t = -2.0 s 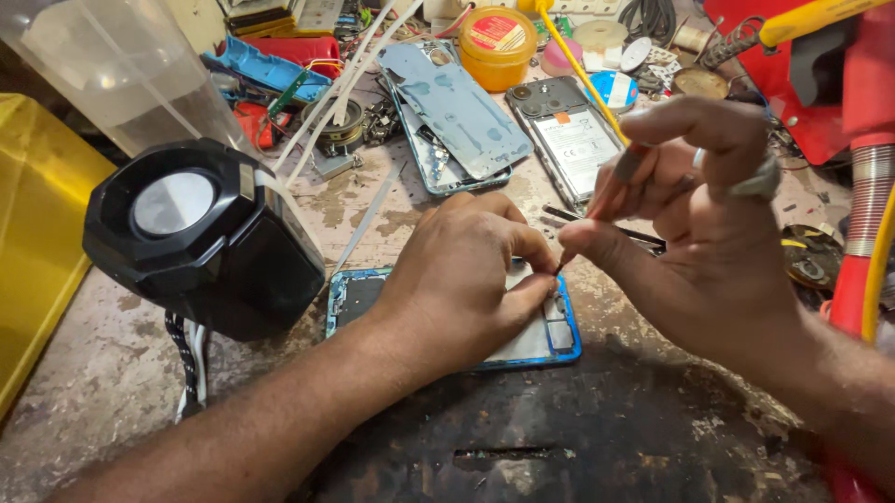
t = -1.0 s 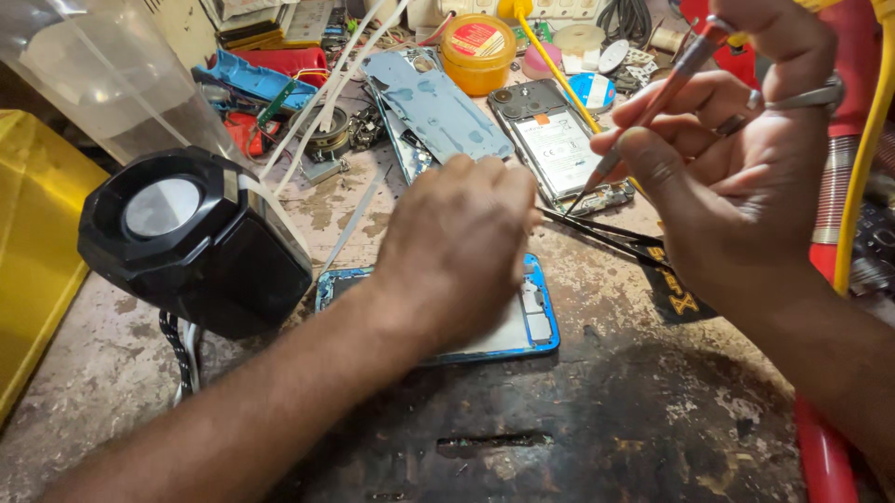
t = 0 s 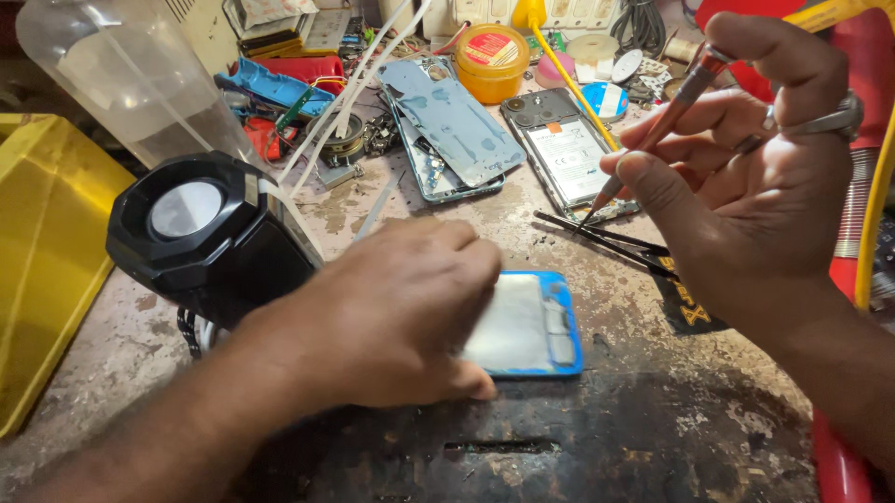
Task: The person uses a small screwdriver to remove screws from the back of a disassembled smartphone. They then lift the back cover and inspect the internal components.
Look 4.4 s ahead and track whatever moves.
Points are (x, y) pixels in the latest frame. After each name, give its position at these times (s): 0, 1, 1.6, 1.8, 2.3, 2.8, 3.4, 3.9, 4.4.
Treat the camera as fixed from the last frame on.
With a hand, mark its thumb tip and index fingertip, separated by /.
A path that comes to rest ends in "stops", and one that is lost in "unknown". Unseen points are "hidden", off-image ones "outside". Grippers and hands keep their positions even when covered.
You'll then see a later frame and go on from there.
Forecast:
small red screwdriver: (653, 134) (531, 197) (561, 214) (565, 216) (553, 226) (566, 219) (551, 221) (541, 224) (573, 244)
opened blue-framed smartphone: (482, 328) (570, 330) (584, 335) stops
left hand: (484, 399)/(472, 293) (522, 408)/(489, 276) (495, 288)/(513, 277) (497, 288)/(513, 278) (507, 297)/(514, 285) (508, 307)/(512, 282) (509, 307)/(518, 285) (506, 308)/(506, 285) (507, 308)/(519, 286)
right hand: (625, 167)/(716, 74) (529, 239)/(563, 128) (545, 249)/(595, 144) (547, 256)/(599, 147) (548, 263)/(589, 161) (553, 255)/(591, 157) (555, 257)/(581, 159) (543, 265)/(568, 155) (571, 282)/(613, 161)

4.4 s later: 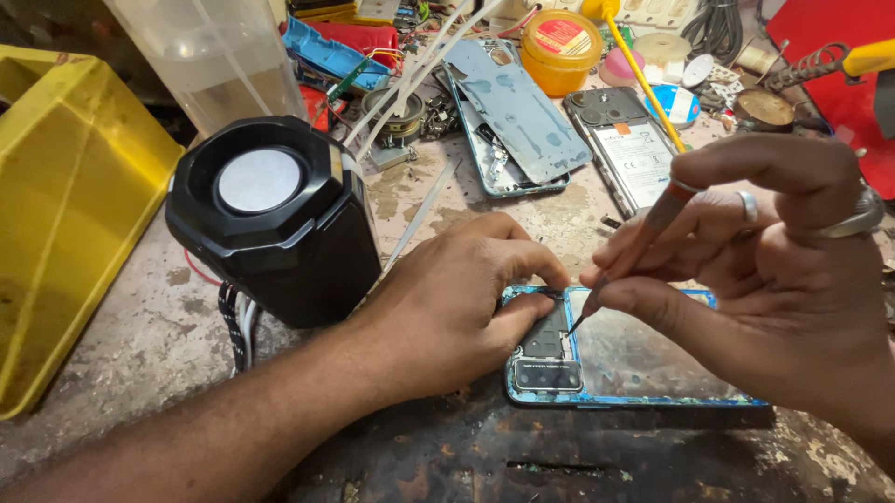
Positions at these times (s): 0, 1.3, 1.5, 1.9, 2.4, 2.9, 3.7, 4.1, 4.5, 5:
small red screwdriver: (632, 251) (612, 217) (591, 222) (589, 213) (580, 209) (572, 213) (561, 211) (563, 205) (743, 73) (755, 75)
opened blue-framed smartphone: (632, 352) (635, 343) (628, 344) (626, 344) (629, 345) (623, 339) (612, 338) stops
black camera lens cover: (547, 374) (544, 368) (548, 365) hidden hidden hidden (454, 344) (446, 334) hidden hidden
left hand: (546, 310)/(558, 288) (527, 387)/(521, 369) (493, 369)/(492, 366) (518, 355)/(508, 347) (526, 359)/(528, 354) (520, 381)/(515, 370) (460, 373)/(478, 323) (435, 337)/(431, 318) (622, 219)/(649, 199) (666, 244)/(679, 252)
right hand: (621, 290)/(694, 167) (602, 233)/(641, 131) (589, 235)/(613, 140) (579, 233)/(604, 140) (569, 233)/(595, 137) (562, 230)/(588, 138) (552, 227)/(579, 134) (549, 219)/(581, 130) (744, 72)/(849, 13) (775, 71)/(885, 26)

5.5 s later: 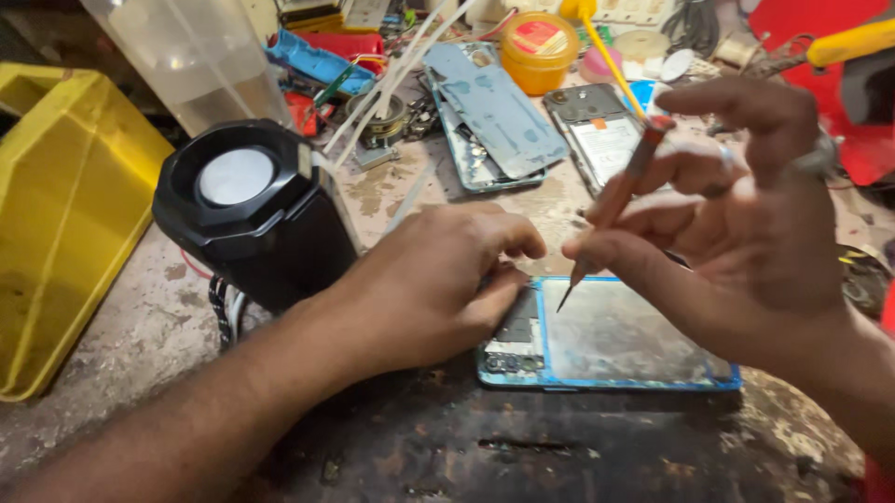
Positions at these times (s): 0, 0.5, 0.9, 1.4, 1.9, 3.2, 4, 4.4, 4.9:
small red screwdriver: (613, 207) (623, 244) (622, 245) (621, 246) (624, 257) (646, 258) (658, 191) (658, 168) (638, 176)
left hand: (513, 280)/(525, 258) (535, 322)/(536, 301) (533, 323)/(541, 307) (544, 321)/(538, 293) (568, 342)/(558, 308) (542, 335)/(560, 317) (544, 322)/(539, 316) (531, 305)/(533, 285) (507, 304)/(507, 289)
right hand: (601, 241)/(680, 109) (611, 271)/(663, 147) (613, 268)/(660, 157) (611, 279)/(665, 163) (595, 303)/(608, 242) (604, 263)/(673, 157) (660, 224)/(732, 102) (646, 193)/(728, 81) (626, 204)/(692, 88)

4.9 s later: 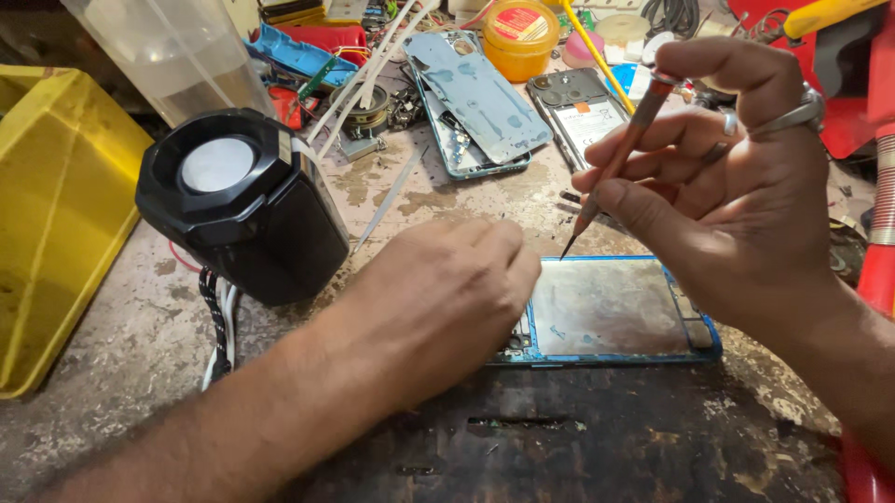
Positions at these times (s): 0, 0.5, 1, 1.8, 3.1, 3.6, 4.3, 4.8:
small red screwdriver: (618, 159) (630, 144) (626, 151) (606, 171) (618, 162) (573, 270) (603, 274) (605, 280)
left hand: (496, 292)/(495, 277) (556, 204)/(539, 192) (497, 230)/(501, 233) (518, 277)/(503, 261) (540, 216)/(538, 204) (487, 405)/(505, 272) (504, 380)/(529, 253) (506, 393)/(538, 277)
right hand: (608, 188)/(667, 70) (613, 168)/(687, 57) (608, 169)/(686, 65) (585, 198)/(648, 85) (602, 183)/(669, 73) (565, 299)/(635, 168) (579, 318)/(647, 200) (574, 324)/(592, 283)

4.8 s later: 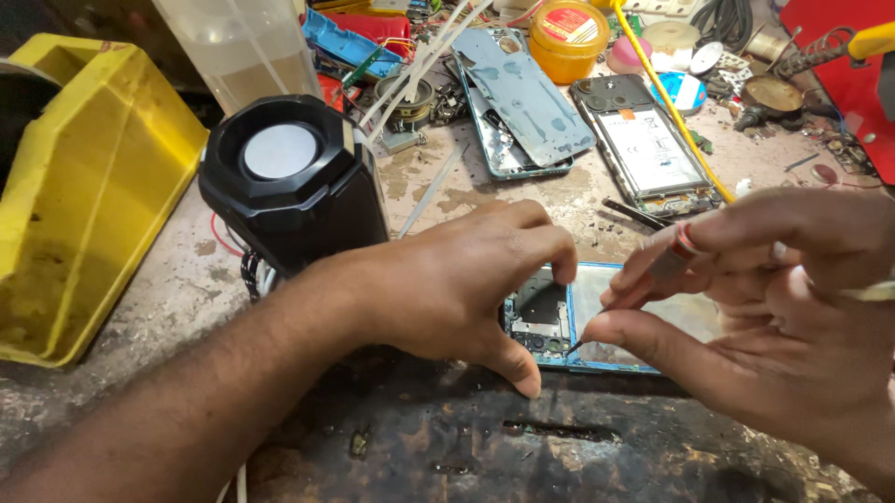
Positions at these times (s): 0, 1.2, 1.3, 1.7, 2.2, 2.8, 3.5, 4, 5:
small red screwdriver: (636, 289) (649, 308) (634, 311) (636, 315) (636, 314) (745, 158) (678, 163) (644, 172) (638, 185)
opened blue-framed smartphone: (632, 319) (634, 349) (628, 324) (622, 348) (617, 352) (645, 323) stops
left hand: (527, 395)/(567, 281) (549, 359)/(571, 355) (549, 361)/(571, 354) (556, 362)/(574, 353) (559, 359)/(579, 341) (564, 376)/(546, 366) (548, 374)/(520, 355) (555, 297)/(540, 278) (489, 299)/(496, 221)
right hand: (601, 330)/(623, 291) (644, 330)/(705, 252) (648, 335)/(710, 241) (641, 354)/(702, 251) (641, 388)/(683, 286) (747, 188)/(765, 124) (656, 185)/(741, 80) (628, 202)/(680, 99) (625, 214)/(716, 96)

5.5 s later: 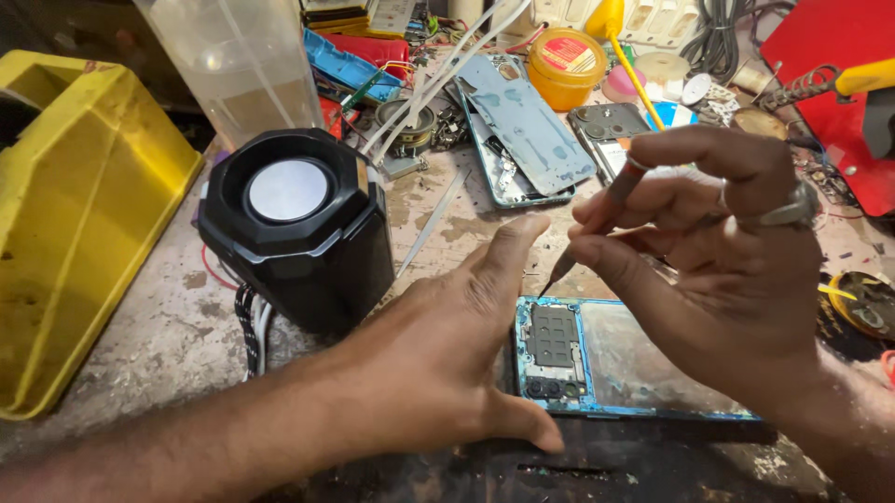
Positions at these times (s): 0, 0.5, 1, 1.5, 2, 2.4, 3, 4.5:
small red screwdriver: (594, 224) (598, 223) (595, 232) (593, 229) (586, 281) (568, 317) (599, 302) (582, 303)
opened blue-framed smartphone: (636, 363) (629, 358) (626, 360) (623, 361) (618, 370) (620, 344) (611, 377) (609, 377)
left hand: (560, 425)/(533, 214) (514, 300)/(498, 302) (508, 286)/(500, 286) (513, 297)/(503, 297) (515, 326)/(517, 284) (509, 310)/(518, 284) (504, 359)/(529, 349) (511, 346)/(521, 339)
right hand: (594, 248)/(660, 149) (593, 244)/(663, 151) (585, 253)/(664, 159) (586, 255)/(657, 159) (583, 307)/(647, 202) (546, 369)/(621, 246) (562, 332)/(641, 225) (573, 340)/(644, 226)

